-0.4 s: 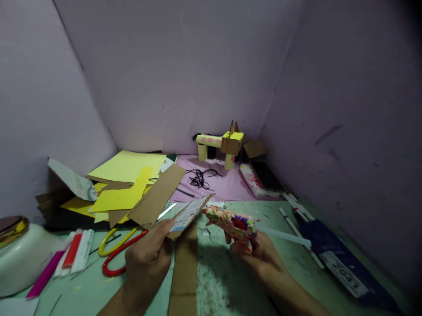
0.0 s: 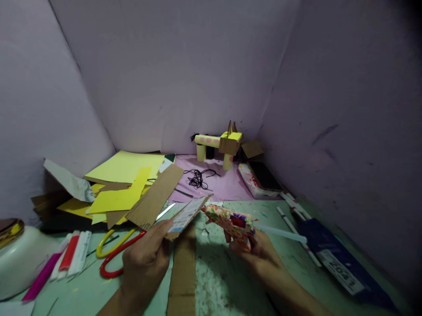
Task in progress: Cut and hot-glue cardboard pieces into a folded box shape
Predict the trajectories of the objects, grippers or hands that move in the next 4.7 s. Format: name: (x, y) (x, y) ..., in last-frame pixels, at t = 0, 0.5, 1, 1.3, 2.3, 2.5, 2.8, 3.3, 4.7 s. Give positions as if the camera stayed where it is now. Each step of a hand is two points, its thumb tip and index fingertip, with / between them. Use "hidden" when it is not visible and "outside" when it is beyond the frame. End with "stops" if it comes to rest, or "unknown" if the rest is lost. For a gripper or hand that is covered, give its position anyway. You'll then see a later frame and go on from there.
floral hot glue gun: (235, 224) (235, 218) (235, 219) (238, 217) (237, 219) (238, 216) (240, 215) (241, 213) (237, 208)
square cardboard piece: (187, 216) (187, 216) (186, 217) (186, 216) (187, 218) (186, 218) (186, 218) (186, 219) (199, 227)
left hand: (167, 237)/(172, 224) (166, 237)/(172, 224) (167, 235)/(173, 223) (165, 237)/(172, 224) (165, 238)/(173, 224) (164, 238)/(173, 223) (164, 240)/(172, 225) (165, 241)/(172, 225) (182, 244)/(174, 268)
right hand: (231, 243)/(234, 245) (232, 240)/(226, 229) (231, 241)/(223, 229) (233, 236)/(227, 228) (235, 240)/(230, 236) (236, 238)/(231, 233) (235, 233)/(232, 232) (236, 230)/(234, 228) (241, 221)/(244, 212)

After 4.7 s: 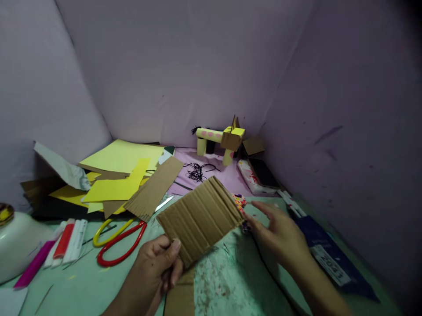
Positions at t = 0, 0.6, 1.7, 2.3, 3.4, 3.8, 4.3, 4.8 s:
square cardboard piece: (200, 219) (227, 244) (221, 259) (216, 257) (216, 255) (212, 250) stops
long cardboard strip: (181, 294) (181, 294) (184, 298) (184, 295) (186, 293) (181, 284) (183, 282) (188, 288)
left hand: (184, 235)/(175, 258) (169, 238)/(175, 236) (176, 259)/(191, 237) (176, 252)/(185, 228) (176, 256)/(188, 233) (175, 244)/(178, 219) (181, 235)/(182, 215) (178, 255)/(191, 220)
right hand: (242, 215)/(244, 207) (236, 234)/(229, 222) (233, 255)/(238, 231) (224, 306)/(214, 240) (222, 301)/(208, 243) (222, 256)/(209, 234) (211, 247)/(208, 222) (208, 248)/(201, 227)

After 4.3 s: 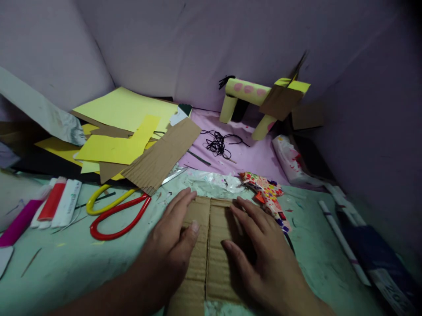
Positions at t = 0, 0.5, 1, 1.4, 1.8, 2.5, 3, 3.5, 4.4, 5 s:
square cardboard piece: (233, 249) (233, 249) (234, 248) (234, 249) (233, 248) (232, 244) (232, 244) (235, 248) (238, 254) (244, 256)
long cardboard strip: (191, 286) (198, 294) (200, 299) (201, 299) (198, 273) (200, 267) (192, 262) (192, 259) (194, 265) (194, 274)
left hand: (191, 221)/(193, 194) (186, 242)/(206, 204) (191, 248)/(206, 199) (197, 242)/(208, 200) (187, 249)/(206, 207) (187, 230)/(201, 201) (193, 201)/(200, 196) (199, 197)/(204, 201) (204, 201)/(205, 207) (208, 200)/(209, 205)
right hand: (228, 241)/(228, 210) (225, 241)/(217, 213) (223, 242)/(213, 212) (223, 242)/(213, 212) (223, 244)/(213, 212) (219, 243)/(221, 207) (231, 216)/(221, 196) (227, 202)/(218, 202) (223, 201)/(217, 210) (258, 189)/(252, 181)

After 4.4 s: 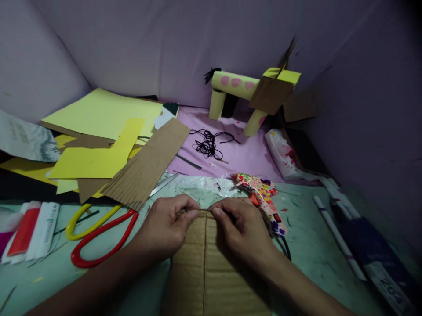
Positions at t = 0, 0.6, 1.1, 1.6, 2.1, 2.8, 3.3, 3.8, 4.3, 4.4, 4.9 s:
floral hot glue gun: (261, 191) (261, 191) (264, 188) (276, 206) (260, 215) (248, 213) (252, 200) (255, 190) stops
square cardboard piece: (233, 267) (239, 272) (242, 271) (241, 273) (239, 274) (233, 274) (234, 272) (239, 271) (246, 276) (246, 274) (239, 278)
long cardboard strip: (187, 288) (186, 298) (187, 294) (186, 296) (184, 301) (183, 305) (183, 304) (185, 298) (185, 299) (184, 300) (181, 303)
right hand: (216, 209)/(210, 219) (249, 199)/(244, 188) (261, 197)/(271, 210) (276, 238)/(272, 240) (265, 246)/(245, 230) (254, 239)/(229, 222) unknown

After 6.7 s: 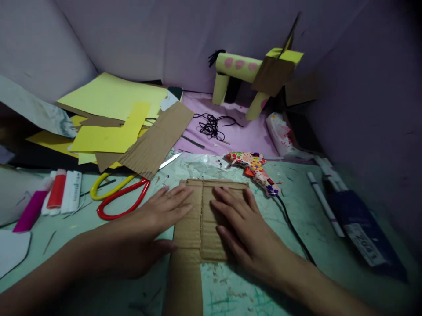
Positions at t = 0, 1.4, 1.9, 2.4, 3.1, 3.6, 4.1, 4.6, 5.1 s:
left hand: (170, 234)/(194, 204) (184, 219)/(173, 223) (184, 217)/(173, 222) (182, 215)/(170, 221) (187, 232)/(195, 189) (190, 234)/(199, 188) stops
right hand: (224, 228)/(210, 205) (234, 229)/(244, 226) (226, 227)/(245, 227) (227, 225)/(243, 224) (225, 225)/(235, 189) (223, 223)/(233, 190) stops

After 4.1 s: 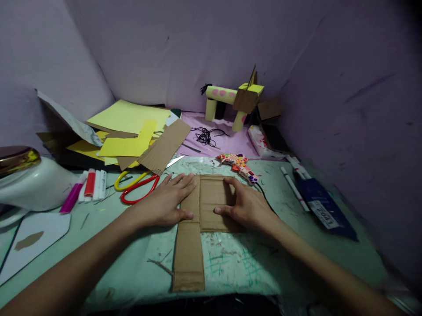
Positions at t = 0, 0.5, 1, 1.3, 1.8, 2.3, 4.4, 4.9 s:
long cardboard strip: (189, 231) (188, 231) (188, 232) (188, 232) (188, 231) (188, 232) hidden (195, 210)

